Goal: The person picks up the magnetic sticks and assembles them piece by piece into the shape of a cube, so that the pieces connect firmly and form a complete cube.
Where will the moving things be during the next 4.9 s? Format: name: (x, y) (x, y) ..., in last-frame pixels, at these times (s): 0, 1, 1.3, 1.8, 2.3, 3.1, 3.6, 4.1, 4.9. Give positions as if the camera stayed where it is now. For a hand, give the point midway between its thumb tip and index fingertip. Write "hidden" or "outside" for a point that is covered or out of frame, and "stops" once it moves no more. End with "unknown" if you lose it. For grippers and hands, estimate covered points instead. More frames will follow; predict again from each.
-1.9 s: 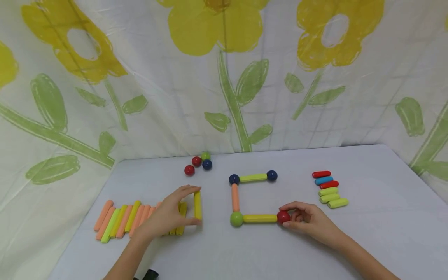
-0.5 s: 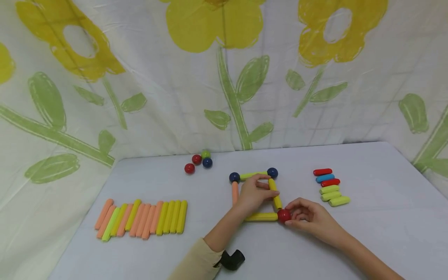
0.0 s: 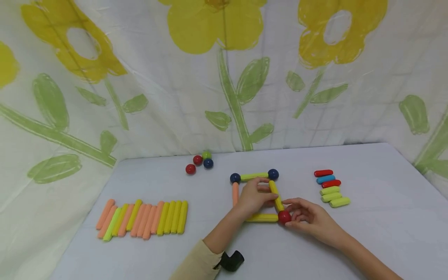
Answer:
long peach magnetic stick: (236, 194) (236, 194) (236, 194) (236, 203) (234, 203) (235, 205) (235, 203) (234, 201) (232, 199)
left hand: (272, 189) (276, 169) (276, 173) (272, 175) (270, 175) (268, 175) (268, 174) (231, 177) (227, 184)
right hand: (282, 213) (280, 217) (280, 217) (278, 216) (272, 217) (273, 204) stops

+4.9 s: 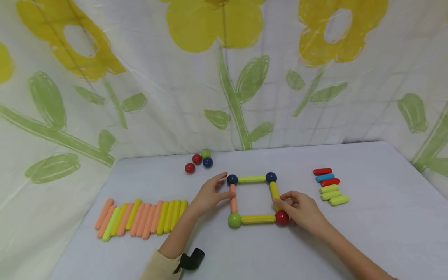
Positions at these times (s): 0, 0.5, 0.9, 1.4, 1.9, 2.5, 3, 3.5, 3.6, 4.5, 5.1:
long yellow magnetic stick: (183, 209) (183, 209) (183, 217) (187, 216) (189, 205) (238, 190) (244, 193) (243, 194) (243, 193) (243, 192) (243, 187)
short lime magnetic stick: (339, 200) (339, 200) (340, 202) (341, 202) (336, 198) (284, 180) (274, 185) (270, 186) (270, 186) (269, 193) (271, 182)
left hand: (227, 183) (189, 196) (185, 207) (191, 209) (192, 200) (242, 189) (247, 193) (248, 193) (248, 193) (246, 191) (245, 188)
right hand: (275, 201) (329, 197) (341, 203) (341, 204) (337, 201) (285, 183) (273, 187) (270, 188) (270, 188) (265, 197) (266, 181)

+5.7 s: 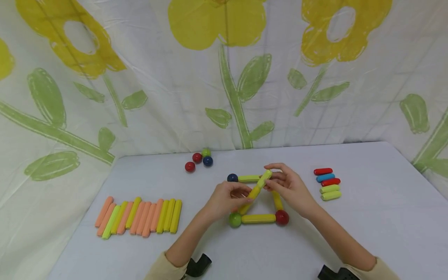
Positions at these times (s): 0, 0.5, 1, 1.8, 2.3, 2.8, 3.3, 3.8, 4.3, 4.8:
short lime magnetic stick: (265, 179) (264, 181) (261, 183) (261, 187) stops
red magnetic ball: (190, 166) (190, 166) (190, 166) (190, 166) (190, 166) (190, 166) (191, 172) (214, 173) (219, 184) (206, 202)
left hand: (250, 196) (249, 198) (249, 199) (247, 200) (222, 174) (192, 163) (194, 173) (213, 171) (219, 185) (206, 204)
right hand: (264, 175) (271, 175) (269, 179) (269, 179) (269, 180) (268, 180) (268, 180) (267, 178) (260, 186) (260, 187)

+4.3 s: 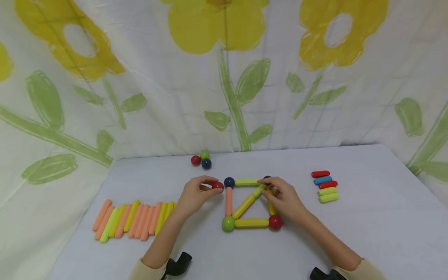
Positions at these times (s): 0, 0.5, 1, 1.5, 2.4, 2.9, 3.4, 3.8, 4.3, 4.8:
red magnetic ball: (218, 187) (205, 205) (189, 202) (192, 200) (195, 201) (199, 188) (208, 175) (220, 155) (223, 155) (224, 155)
long yellow magnetic stick: (175, 217) (175, 217) (175, 225) (181, 224) (182, 225) (196, 214) (212, 200) (225, 174) stops
left hand: (217, 187) (205, 206) (188, 202) (189, 201) (189, 206) (194, 193) (206, 180) (218, 160) (222, 162) (223, 167)
right hand: (258, 189) (258, 189) (259, 189) (259, 190) (259, 190) (259, 190) (259, 190) (259, 190) (259, 189) (255, 160)

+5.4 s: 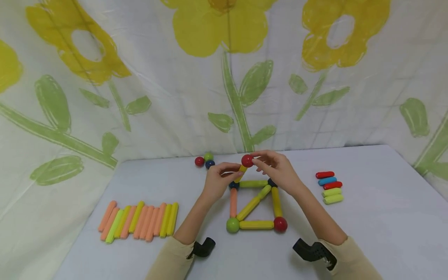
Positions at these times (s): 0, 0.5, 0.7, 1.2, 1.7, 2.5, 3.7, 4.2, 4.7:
long yellow magnetic stick: (172, 219) (172, 219) (172, 219) (172, 219) (177, 222) (202, 195) (244, 181) stops
left hand: (238, 170) (216, 170) (190, 180) (174, 212) (174, 218) (195, 187) (238, 177) (237, 179) (234, 182)
right hand: (250, 159) (250, 161) (249, 160) (249, 160) (249, 160) (248, 160) (243, 157) (242, 159) (241, 160)

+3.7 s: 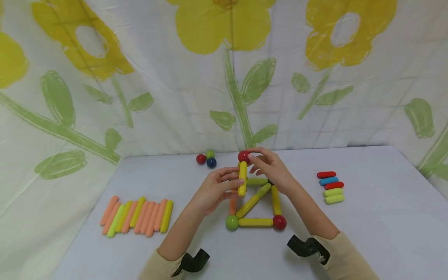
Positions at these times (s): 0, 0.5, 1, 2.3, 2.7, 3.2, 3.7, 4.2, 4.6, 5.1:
red magnetic ball: (201, 159) (201, 159) (201, 159) (198, 161) (210, 176) (234, 204) (233, 202) stops
left hand: (239, 175) (238, 178) (235, 180) (197, 160) (211, 175) (234, 200) (232, 197) (233, 198) (205, 189) (160, 202)

